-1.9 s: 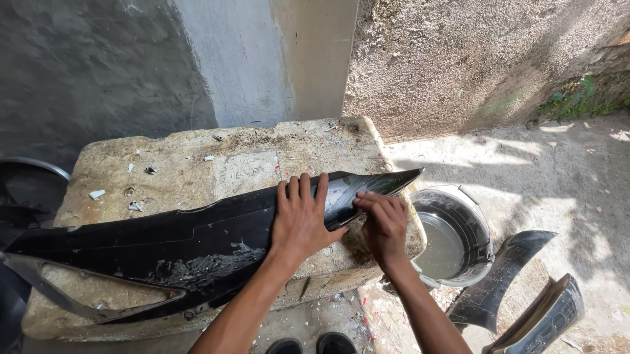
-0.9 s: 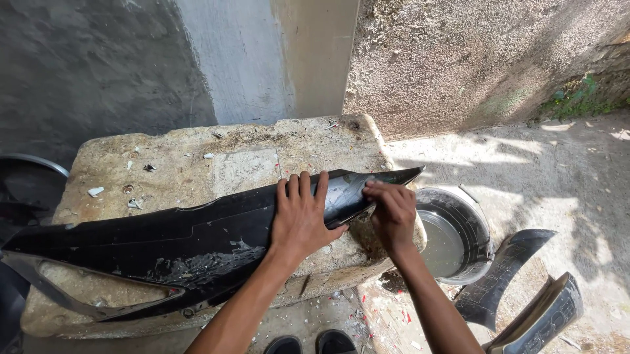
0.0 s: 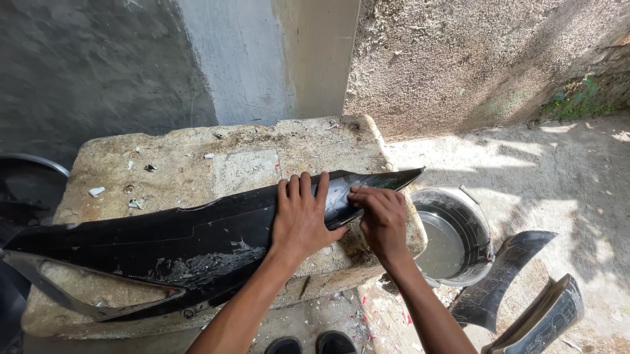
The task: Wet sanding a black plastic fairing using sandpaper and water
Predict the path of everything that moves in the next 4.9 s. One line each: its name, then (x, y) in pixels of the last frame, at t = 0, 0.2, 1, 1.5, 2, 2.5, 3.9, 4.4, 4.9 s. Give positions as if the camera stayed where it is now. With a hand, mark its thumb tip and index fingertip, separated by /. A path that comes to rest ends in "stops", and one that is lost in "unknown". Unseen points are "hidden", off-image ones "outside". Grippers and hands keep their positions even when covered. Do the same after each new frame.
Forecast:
small dark piece of sandpaper: (356, 190) (369, 183) (366, 180) (381, 175) (381, 177) (375, 176) (383, 179) stops
right hand: (361, 199)/(348, 201) (372, 192)/(362, 189) (369, 189)/(360, 188) (387, 184)/(378, 180) (386, 183)/(376, 180) (380, 183)/(370, 179) (390, 186)/(379, 185) (391, 187)/(381, 185) (395, 184)/(383, 181)

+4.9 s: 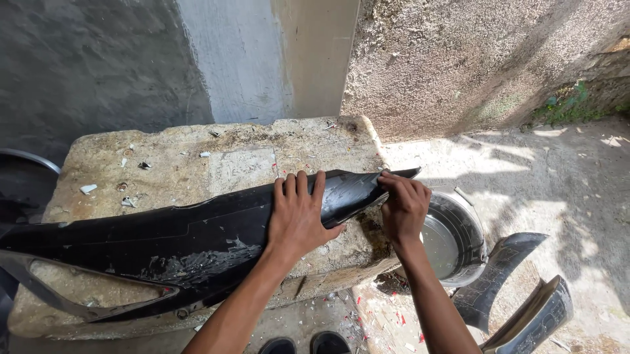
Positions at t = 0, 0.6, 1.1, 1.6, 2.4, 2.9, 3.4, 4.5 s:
small dark piece of sandpaper: (384, 176) (375, 184) (370, 185) (365, 189) (381, 178) (375, 179) (375, 179) (363, 191)
right hand: (393, 185)/(380, 181) (382, 190)/(366, 189) (377, 192)/(360, 193) (372, 197)/(355, 197) (389, 187)/(373, 185) (383, 187)/(367, 187) (382, 186)/(368, 184) (373, 200)/(354, 198)

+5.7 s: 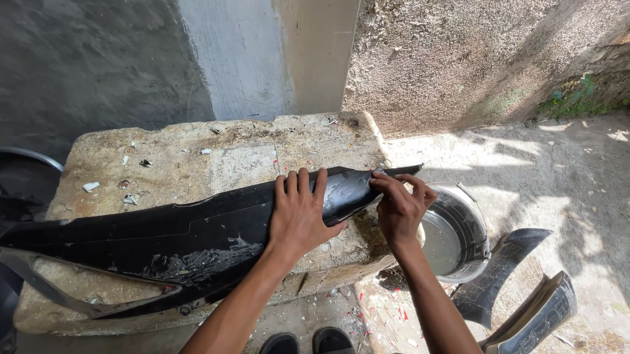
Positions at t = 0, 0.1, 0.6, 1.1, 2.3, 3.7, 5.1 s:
small dark piece of sandpaper: (377, 175) (377, 177) (378, 176) (377, 178) (377, 181) (371, 184) (365, 191)
right hand: (390, 181)/(373, 181) (387, 182)/(372, 183) (390, 184)/(372, 183) (385, 186)/(370, 185) (385, 189)/(369, 189) (380, 192)/(363, 192) (363, 205)/(354, 197)

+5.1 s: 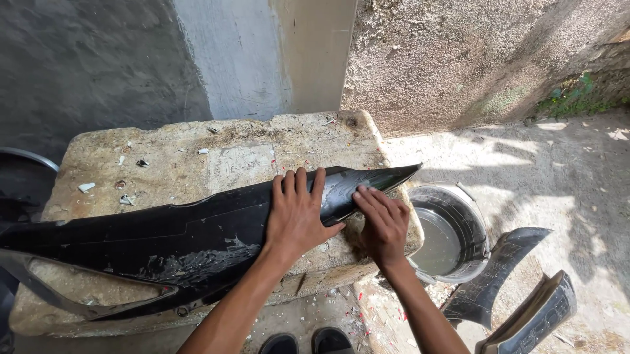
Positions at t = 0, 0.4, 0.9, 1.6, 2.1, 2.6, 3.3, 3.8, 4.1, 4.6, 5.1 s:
small dark piece of sandpaper: (363, 189) (350, 200) (346, 197) (393, 173) (402, 170) (398, 172) (354, 192) (347, 193) (388, 176) (375, 179) (357, 181)
right hand: (362, 203)/(352, 195) (343, 218)/(335, 200) (339, 218)/(333, 198) (385, 183)/(386, 166) (395, 180)/(396, 165) (391, 180)/(391, 165) (348, 210)/(346, 190) (345, 208)/(340, 191) (381, 188)/(381, 170) (366, 189)/(364, 172) (351, 192)/(348, 178)

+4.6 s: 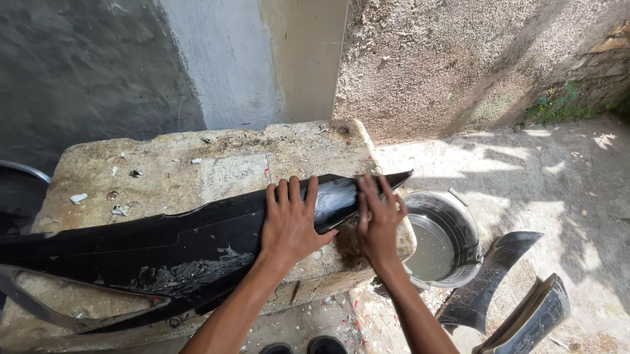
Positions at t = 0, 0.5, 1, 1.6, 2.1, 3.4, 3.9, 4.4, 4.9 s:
long black plastic fairing: (188, 250) (189, 249) (189, 250) (188, 250) (186, 250) (186, 249) (182, 249) (200, 221) (199, 207)
small dark piece of sandpaper: (367, 184) (349, 187) (339, 192) (340, 190) (345, 190) (352, 189) (419, 198) (396, 235) (417, 188)
left hand: (329, 230)/(310, 179) (330, 229)/(310, 179) (333, 227)/(310, 176) (329, 231)/(309, 178) (331, 230)/(309, 178) (329, 229)/(309, 179) (336, 225)/(313, 173) (365, 201)/(357, 154) (367, 203)/(353, 163)
right hand: (359, 194)/(356, 178) (343, 198)/(340, 184) (332, 205)/(328, 189) (337, 205)/(334, 193) (344, 200)/(341, 191) (347, 200)/(342, 188) (436, 197)/(432, 193) (390, 230)/(392, 226) (425, 185)/(420, 185)

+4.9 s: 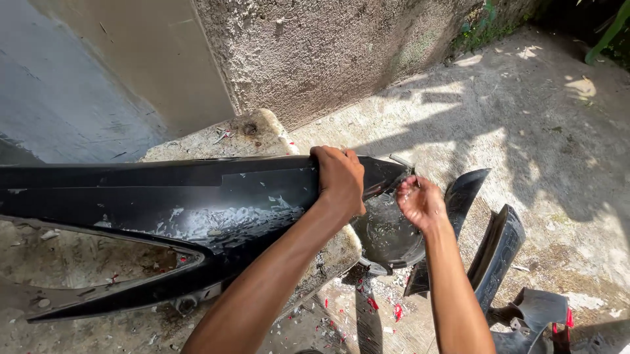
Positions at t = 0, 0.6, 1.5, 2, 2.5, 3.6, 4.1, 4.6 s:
long black plastic fairing: (187, 206) (197, 226) (199, 215) (195, 219) (192, 212) (207, 233) (194, 222) (195, 226)
small dark piece of sandpaper: (411, 180) (360, 160) (417, 168) (360, 170) (397, 167) (440, 240) (468, 180) (375, 197)
left hand: (358, 197)/(343, 156) (355, 195)/(336, 166) (355, 203)/(335, 165) (348, 189)/(334, 161) (358, 204)/(343, 151) (352, 231)/(346, 170) (336, 238)/(327, 176) (333, 234)/(332, 172)
right hand: (419, 176)/(413, 177) (374, 155)/(366, 149) (421, 162)/(403, 161) (366, 170)/(351, 154) (405, 163)/(403, 150) (433, 245)/(438, 244) (463, 180)/(463, 181) (371, 206)/(373, 184)

